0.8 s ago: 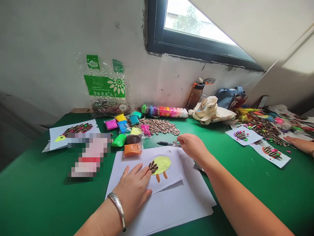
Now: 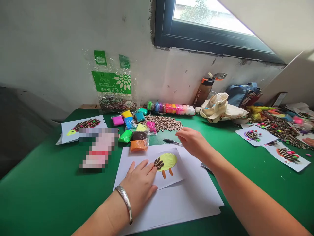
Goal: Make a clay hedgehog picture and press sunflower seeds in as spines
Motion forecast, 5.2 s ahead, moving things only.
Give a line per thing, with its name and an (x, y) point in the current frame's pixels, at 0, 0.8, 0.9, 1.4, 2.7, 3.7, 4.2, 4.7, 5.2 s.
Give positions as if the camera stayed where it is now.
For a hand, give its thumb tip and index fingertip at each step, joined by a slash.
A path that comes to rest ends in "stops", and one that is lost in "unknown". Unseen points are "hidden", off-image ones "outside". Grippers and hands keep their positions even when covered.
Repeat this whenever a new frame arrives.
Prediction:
pile of sunflower seeds: (164, 124) (164, 124) (164, 124) (164, 124) (164, 124) (171, 124) (171, 124) (169, 124) (163, 131)
orange clay packet: (138, 146) (138, 146) (138, 146) (138, 146) (138, 146) (138, 146) (136, 149) (135, 150) (135, 151)
dark brown clay packet: (139, 136) (139, 136) (139, 136) (139, 136) (139, 136) (139, 136) (137, 137) (136, 139) (135, 141)
pink clay packet: (151, 127) (151, 127) (151, 127) (151, 127) (151, 127) (151, 127) (148, 131) (149, 135) (151, 135)
sunflower seed: (177, 134) (161, 165) (161, 165) stops
left hand: (151, 184)/(158, 170) (152, 185)/(159, 172) (152, 185)/(159, 171) (152, 185)/(159, 171) (152, 186)/(158, 171) (151, 191)/(158, 170) (154, 191)/(158, 170) (146, 193)/(157, 171) (149, 193)/(157, 171)
right hand: (181, 139)/(176, 142) (166, 166)/(166, 175) (167, 166)/(166, 176) (165, 166)/(165, 174) (166, 167)/(165, 174) (157, 124)/(154, 124) (153, 122)/(148, 121) (148, 124)/(148, 126) (152, 117)/(150, 116)

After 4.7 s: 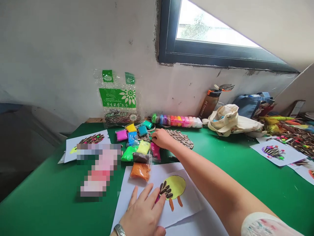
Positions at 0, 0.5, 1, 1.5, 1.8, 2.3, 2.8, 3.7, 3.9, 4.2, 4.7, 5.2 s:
black pen: (192, 164) (192, 164) (192, 164) (192, 164) (192, 164) (192, 164) (192, 164) (188, 168) (205, 160) (205, 162) stops
pile of sunflower seeds: (177, 139) (170, 146) (171, 145) (174, 147) (174, 147) (173, 148) (173, 149) stops
left hand: (153, 228)/(165, 197) (157, 227)/(165, 197) (155, 226)/(164, 196) (151, 224)/(165, 195) (151, 222)/(165, 196) (150, 222)/(164, 196) (153, 218)/(165, 195) (155, 215)/(166, 194) (154, 213)/(166, 195) (154, 211)/(166, 193) (158, 211)/(167, 195) (165, 205)/(169, 194)
right hand: (154, 139)/(154, 141) (158, 131)/(156, 130) (172, 131)/(167, 130) (181, 131)/(176, 128) (174, 135)/(169, 134) (166, 132)/(165, 136) (184, 138)/(178, 138) (198, 171)/(196, 175) (208, 163)/(206, 166) (203, 161)/(202, 165) (192, 164)/(191, 168) (194, 166)/(191, 169)

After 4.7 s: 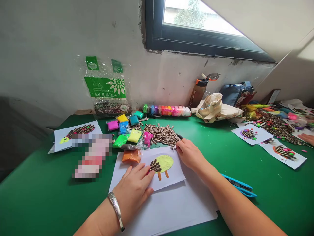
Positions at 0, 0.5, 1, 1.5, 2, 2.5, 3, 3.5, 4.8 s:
sunflower seed: hidden (174, 145) (177, 144) (158, 157) (158, 158) (158, 157) (158, 160) hidden hidden
left hand: (147, 186)/(155, 174) (152, 180)/(156, 172) (152, 179)/(157, 170) (152, 178)/(157, 166) (152, 178)/(157, 167) (152, 178)/(157, 167) (153, 179)/(158, 167) (155, 180)/(159, 167) (158, 178)/(158, 164)
right hand: (178, 147)/(178, 151) (180, 149)/(177, 152) (179, 147)/(176, 147) (162, 158)/(160, 159) (161, 160)/(160, 163) (163, 158)/(160, 163) (163, 161)/(164, 169) (160, 144)/(159, 150) (167, 152)/(167, 156)

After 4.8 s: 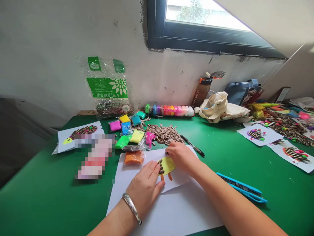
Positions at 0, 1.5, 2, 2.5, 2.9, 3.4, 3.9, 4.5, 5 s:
sunflower seed: hidden hidden hidden (169, 146) (165, 160) (163, 161) stops
right hand: (170, 153)/(170, 157) (177, 149)/(172, 151) (171, 154)/(171, 154) (173, 150)/(170, 153) (168, 160)/(166, 163) (168, 160)/(165, 167) (170, 161)/(169, 168) (169, 165)/(170, 173) (176, 148)/(175, 151)

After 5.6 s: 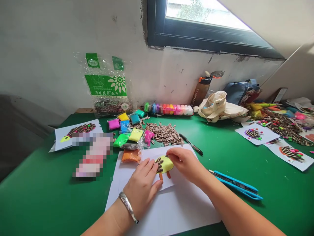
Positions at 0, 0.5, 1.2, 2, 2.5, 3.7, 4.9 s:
sunflower seed: (166, 155) (163, 161) (163, 164) (163, 164) (163, 164) hidden hidden
sunflower seed: hidden hidden hidden hidden (179, 141) (164, 163) (165, 165)
right hand: (172, 154)/(168, 157) (168, 161)/(165, 168) (169, 161)/(167, 166) (180, 146)/(178, 149) (182, 144)/(178, 146) (168, 162)/(169, 167) (170, 167)/(169, 171)

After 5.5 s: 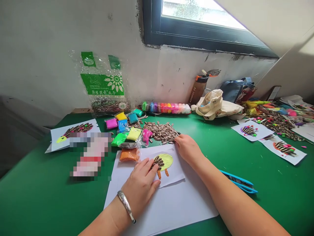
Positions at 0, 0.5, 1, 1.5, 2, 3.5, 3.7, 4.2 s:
sunflower seed: hidden (172, 139) (170, 158) (165, 162) (166, 165) (164, 168) stops
right hand: (179, 142)/(177, 146) (177, 144)/(174, 145) (172, 154)/(170, 157) (169, 163)/(164, 167) (170, 164)/(167, 168) (170, 167)/(171, 174) stops

